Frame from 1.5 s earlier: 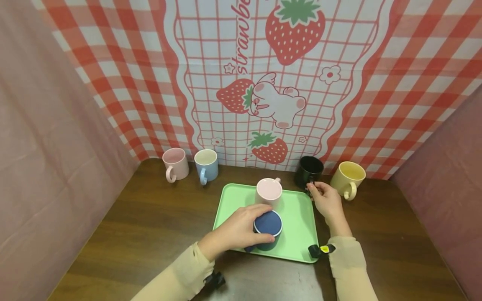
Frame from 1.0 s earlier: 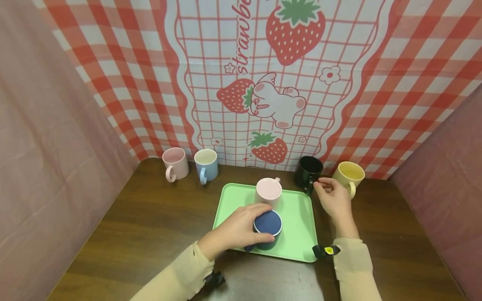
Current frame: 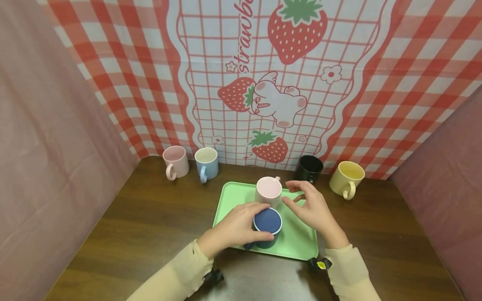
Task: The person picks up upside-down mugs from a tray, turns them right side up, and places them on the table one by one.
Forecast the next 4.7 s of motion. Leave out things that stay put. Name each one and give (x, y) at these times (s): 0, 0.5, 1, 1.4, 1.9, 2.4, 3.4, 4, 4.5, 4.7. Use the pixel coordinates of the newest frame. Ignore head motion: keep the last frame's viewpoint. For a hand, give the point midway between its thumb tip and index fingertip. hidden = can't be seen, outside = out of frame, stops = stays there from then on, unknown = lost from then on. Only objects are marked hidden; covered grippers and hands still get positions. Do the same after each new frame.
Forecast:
dark blue mug: (267, 227) (267, 227) (263, 227) (260, 226) (257, 224) (258, 222) (255, 199) (253, 182) (252, 171) (254, 168)
left hand: (276, 219) (271, 220) (253, 232) (248, 230) (244, 221) (245, 218) (245, 204) (254, 197) (258, 190) (260, 188)
right hand: (288, 191) (277, 189) stops

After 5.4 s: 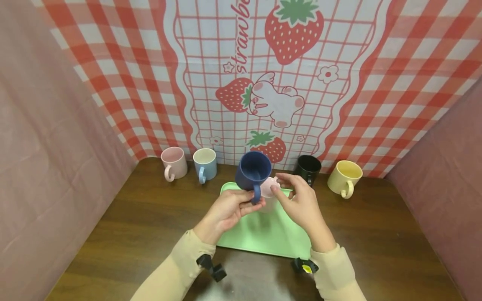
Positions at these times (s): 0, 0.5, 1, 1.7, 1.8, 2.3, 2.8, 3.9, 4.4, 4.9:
dark blue mug: (254, 171) (251, 171) (255, 173) (256, 171) (257, 170) (258, 163) (277, 148) (280, 158) (275, 163) (275, 165)
light pink mug: (269, 191) (269, 191) (269, 191) (269, 191) (269, 191) (269, 191) (269, 191) (267, 192) (261, 196) (258, 198)
left hand: (262, 192) (263, 191) (264, 195) (268, 195) (268, 195) (267, 193) (262, 189) (273, 187) (267, 191) (265, 193)
right hand: (277, 182) (261, 190) (259, 195) (261, 192) (262, 191) (268, 181) (284, 162) (285, 167) (280, 172) (278, 174)

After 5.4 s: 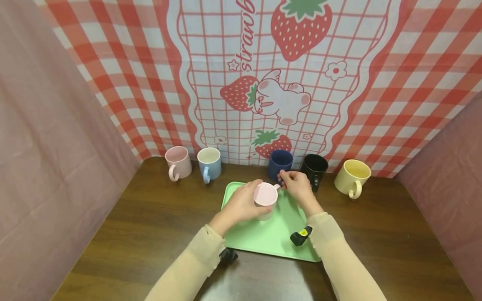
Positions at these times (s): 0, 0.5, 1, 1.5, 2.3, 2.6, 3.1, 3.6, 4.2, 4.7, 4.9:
light pink mug: (264, 200) (263, 200) (261, 201) (261, 202) (258, 208) (261, 208) (261, 208) (261, 207) (265, 199) (270, 195) (271, 192)
left hand: (270, 194) (270, 194) (270, 195) (270, 196) (269, 200) (269, 200) (265, 198) (265, 195) (268, 185) (265, 177) (261, 172)
right hand: (284, 174) (285, 176) (289, 177) (290, 182) (280, 196) (281, 197) (281, 198) (282, 194) (287, 188) stops

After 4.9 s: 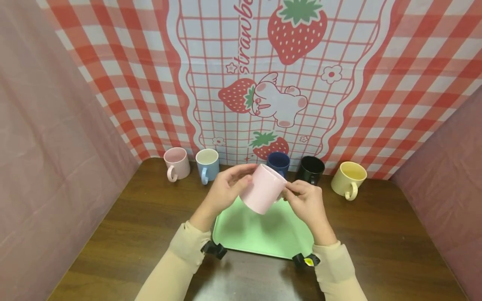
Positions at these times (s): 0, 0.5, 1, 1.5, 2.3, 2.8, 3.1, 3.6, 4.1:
light pink mug: (264, 189) (271, 175) (277, 168) (277, 166) (270, 171) (267, 170) (266, 169) (264, 167) (245, 158)
left hand: (258, 173) (250, 165) (259, 174) (269, 182) (272, 188) (269, 189) (268, 188) (265, 184) (251, 172)
right hand: (286, 187) (281, 186) (276, 187) (274, 188) (267, 193) (264, 195) (263, 194) (263, 191) (285, 199)

